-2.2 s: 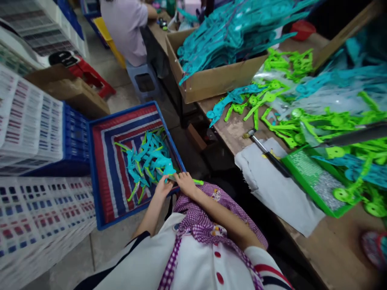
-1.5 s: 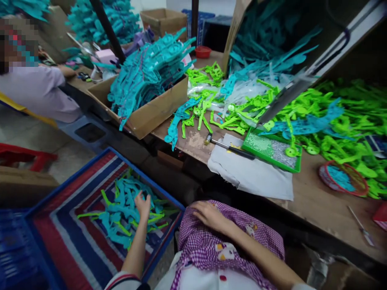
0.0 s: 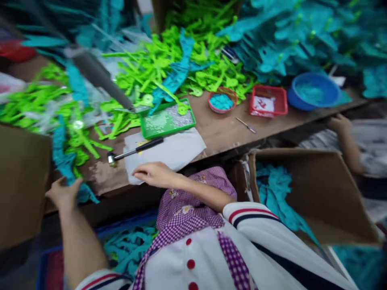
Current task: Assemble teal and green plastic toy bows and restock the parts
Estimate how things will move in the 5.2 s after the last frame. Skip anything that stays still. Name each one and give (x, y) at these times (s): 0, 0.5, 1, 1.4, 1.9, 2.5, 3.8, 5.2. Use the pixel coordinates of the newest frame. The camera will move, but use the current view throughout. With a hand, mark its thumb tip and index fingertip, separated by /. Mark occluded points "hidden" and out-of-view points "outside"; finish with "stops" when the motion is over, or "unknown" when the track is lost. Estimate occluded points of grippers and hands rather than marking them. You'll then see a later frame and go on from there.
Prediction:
long teal plastic bow body: (65, 163) (47, 168) (122, 183) (174, 155) (178, 172) (179, 184) (197, 150) (173, 150)
left hand: (82, 178)/(69, 178) (93, 181)/(72, 180) (174, 185)/(161, 179) (129, 176)/(119, 167) (153, 158)/(157, 152) (153, 170)/(160, 159) (197, 168)/(199, 161) (159, 178)/(159, 180)
right hand: (133, 177)/(131, 178) (150, 200)/(146, 202) (139, 186)/(139, 179) (185, 151)/(184, 145) (198, 147)/(190, 144) (178, 161)/(183, 164) (203, 149)/(198, 144) (179, 138)/(171, 140)

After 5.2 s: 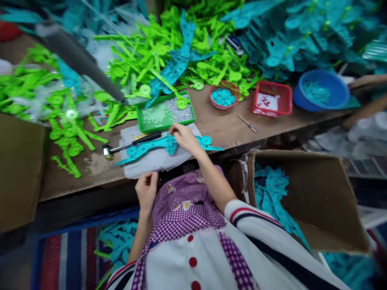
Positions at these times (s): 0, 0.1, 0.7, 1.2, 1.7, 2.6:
left hand: (154, 172)/(154, 174) (157, 176)/(157, 178) (164, 184)/(166, 187) (156, 164)/(160, 168) (154, 167)/(160, 172) (170, 167)/(175, 176)
right hand: (176, 133)/(167, 134) (186, 137)/(180, 137) (193, 153)/(186, 143) (183, 156)/(180, 140) (185, 160)/(181, 145) (202, 153)/(197, 149)

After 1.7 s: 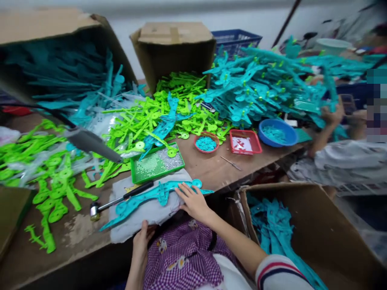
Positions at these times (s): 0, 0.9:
left hand: (147, 218)/(154, 224) (165, 215)/(172, 226)
right hand: (180, 205)/(175, 189) (197, 195)/(192, 190)

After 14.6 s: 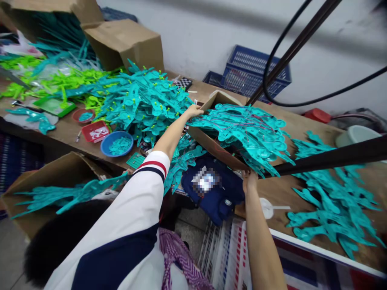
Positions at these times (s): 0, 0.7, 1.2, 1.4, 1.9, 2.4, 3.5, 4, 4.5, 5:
shallow cardboard box of bundled teal parts: (233, 137) (215, 140) (215, 140) (215, 140) hidden hidden hidden hidden hidden hidden
left hand: (201, 113)/(201, 110) (261, 209)/(272, 187) outside outside outside outside unknown
right hand: (249, 168)/(249, 167) (209, 210)/(209, 203) (177, 265)/(179, 261) (140, 283)/(145, 277) (84, 281)/(98, 272) (74, 255)/(90, 248) (49, 245)/(67, 240) (20, 246)/(33, 243) outside (1, 254)/(9, 250)

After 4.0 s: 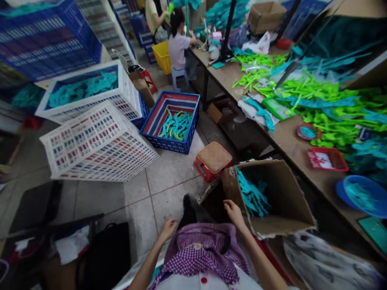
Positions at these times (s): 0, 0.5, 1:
left hand: (175, 223)/(176, 221) (152, 216)/(154, 216) (165, 196)/(168, 197)
right hand: (223, 204)/(220, 202) (198, 196)/(195, 196) (213, 198)/(213, 197)

